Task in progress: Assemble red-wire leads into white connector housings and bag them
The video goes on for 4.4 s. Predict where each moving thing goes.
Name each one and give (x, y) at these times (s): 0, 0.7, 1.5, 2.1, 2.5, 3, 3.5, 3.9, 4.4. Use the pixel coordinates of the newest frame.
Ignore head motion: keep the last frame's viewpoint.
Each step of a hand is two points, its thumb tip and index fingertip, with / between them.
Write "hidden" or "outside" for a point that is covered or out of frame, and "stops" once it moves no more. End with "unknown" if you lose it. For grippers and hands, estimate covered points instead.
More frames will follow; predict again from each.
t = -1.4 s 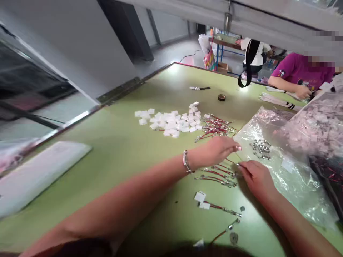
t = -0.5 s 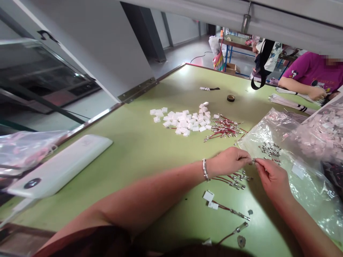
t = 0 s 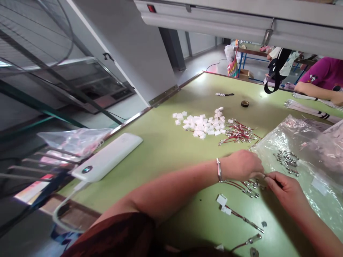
small bunch of red wires: hidden hidden (264, 161) (265, 162) (260, 159) (261, 159) (265, 166) (262, 177) (256, 146)
left hand: (261, 175)/(260, 174) (229, 131)/(230, 134) (262, 163)/(257, 170) (266, 162)/(258, 170) (266, 164)/(257, 169) (268, 164)/(257, 170) (271, 172)/(258, 174) (257, 174)/(259, 181) (260, 148)/(252, 154)
right hand: (265, 178)/(264, 185) (282, 179)/(277, 175) (276, 178)/(280, 155) (262, 184)/(270, 160) (277, 175)/(274, 161) (291, 169)/(293, 173) (275, 175)/(274, 178) (268, 180)/(271, 190) (262, 179)/(258, 175)

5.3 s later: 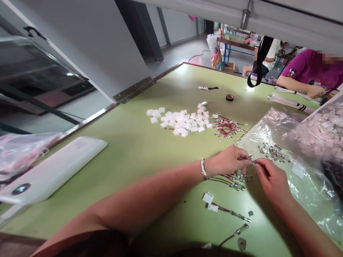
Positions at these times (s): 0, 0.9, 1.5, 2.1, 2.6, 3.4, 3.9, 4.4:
small bunch of red wires: (248, 158) (238, 133) (227, 152) (234, 173) (248, 160) (240, 173) (245, 167) (250, 161)
left hand: (254, 164)/(246, 172) (241, 137)/(241, 146) (222, 155)/(220, 156) (230, 177)/(225, 178) (251, 163)/(245, 169) (243, 169)/(234, 172) unknown
right hand: (256, 166)/(253, 166) (252, 169)/(245, 165) (270, 158)/(270, 160) (269, 160)/(268, 161) (257, 166)/(255, 167) (274, 154)/(274, 157) (278, 155)/(274, 156) (262, 164)/(258, 161)

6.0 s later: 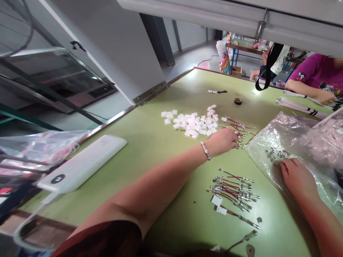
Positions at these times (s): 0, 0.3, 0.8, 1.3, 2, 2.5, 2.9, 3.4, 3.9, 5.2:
small bunch of red wires: hidden hidden (241, 131) (235, 122) (260, 164) (255, 175) (252, 175) (246, 165) (258, 167) hidden
right hand: (283, 163)/(281, 165) (281, 164)/(278, 163) (278, 165)/(278, 167) (281, 165)/(279, 164) (268, 172)/(264, 171) (263, 178)/(263, 187) (261, 176)/(262, 186) (282, 161)/(280, 163) (265, 171)/(262, 171) (274, 165)/(272, 165)

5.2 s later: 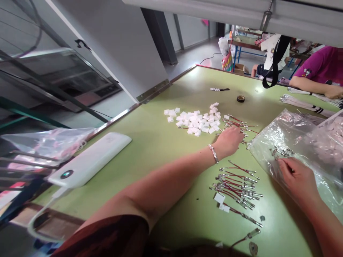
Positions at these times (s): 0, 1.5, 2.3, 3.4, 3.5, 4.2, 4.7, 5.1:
small bunch of red wires: hidden (262, 158) (261, 161) (258, 172) (256, 170) (252, 146) (254, 152) (256, 160)
left hand: (240, 139)/(239, 142) (259, 159)/(255, 166) (264, 164)/(262, 170) (257, 170)/(250, 172) (255, 167)/(247, 170) (255, 147)/(253, 155) (255, 153)/(253, 162) (249, 160)/(250, 164)
right hand: (278, 163)/(276, 164) (279, 167)/(274, 165) (271, 169)/(267, 168) (269, 173)/(266, 177) (273, 167)/(270, 170) (277, 150)/(276, 153) (263, 156)/(259, 157) (261, 161)/(260, 168)

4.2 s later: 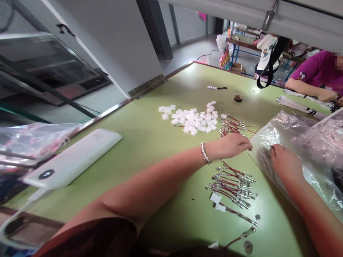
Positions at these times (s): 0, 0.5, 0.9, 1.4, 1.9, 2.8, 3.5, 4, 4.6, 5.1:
bunch of red leads with metal sleeves: (233, 186) (233, 186) (233, 186) (233, 186) (230, 186) (223, 158) (226, 173) stops
red lead with large white housing: (227, 208) (227, 208) (227, 208) (227, 208) (232, 218) (228, 221) stops
red lead with narrow white housing: (231, 212) (231, 212) (231, 212) (231, 212) (237, 220) (235, 227) stops
small bunch of red wires: (249, 146) (251, 152) (252, 160) hidden hidden hidden hidden hidden hidden hidden
left hand: (252, 147)/(249, 155) (252, 153)/(250, 162) (246, 160)/(246, 164) (246, 155)/(249, 152) (226, 223)/(220, 216) (176, 102)/(182, 106) (186, 157)/(182, 157) (203, 137)/(201, 139) (201, 157)/(193, 156) (204, 156)/(212, 148)
right hand: (272, 150)/(272, 153) (260, 156)/(256, 157) (258, 161)/(257, 168) (253, 161)/(250, 158) (236, 189)/(241, 187) (231, 167)/(231, 165) (235, 168)/(235, 167) (240, 161)/(240, 159) (231, 172)/(231, 173) (223, 171)/(223, 173)

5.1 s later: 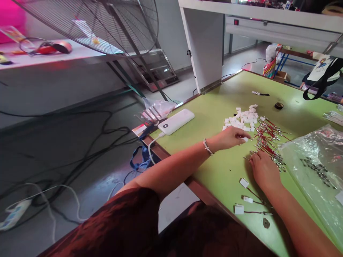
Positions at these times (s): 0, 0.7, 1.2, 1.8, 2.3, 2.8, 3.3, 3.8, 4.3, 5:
white connector housing: (245, 139) (253, 151) (253, 153) (255, 160) (243, 176) (244, 171) stops
red wire lead: hidden (259, 157) (259, 160) (260, 163) (250, 179) (255, 181) stops
white connector housing: hidden hidden hidden hidden (238, 139) (238, 146) (250, 153) (252, 165) (240, 170) (240, 170)
red wire lead: hidden hidden hidden hidden hidden hidden (258, 158) (255, 166) (253, 177) (253, 177)
white connector housing: hidden hidden hidden hidden (243, 137) (243, 137) (243, 137) (243, 137) (243, 138) (252, 148)
left hand: (244, 142)/(250, 139) (253, 153)/(255, 150) (254, 156)/(256, 153) (257, 164)/(258, 162) (238, 141)/(242, 138) (240, 150)/(241, 147) (251, 156)/(252, 153) (254, 167)/(252, 165) (247, 143)/(241, 139) (252, 153)/(257, 148)
right hand: (253, 160)/(253, 162) (260, 160)/(259, 166) (258, 162)/(259, 169) (256, 163)/(259, 173) (251, 174)/(254, 182) (259, 163)/(259, 166) (259, 161)/(258, 167) (256, 167)/(255, 174) (259, 160)/(260, 164) (262, 157)/(260, 158)

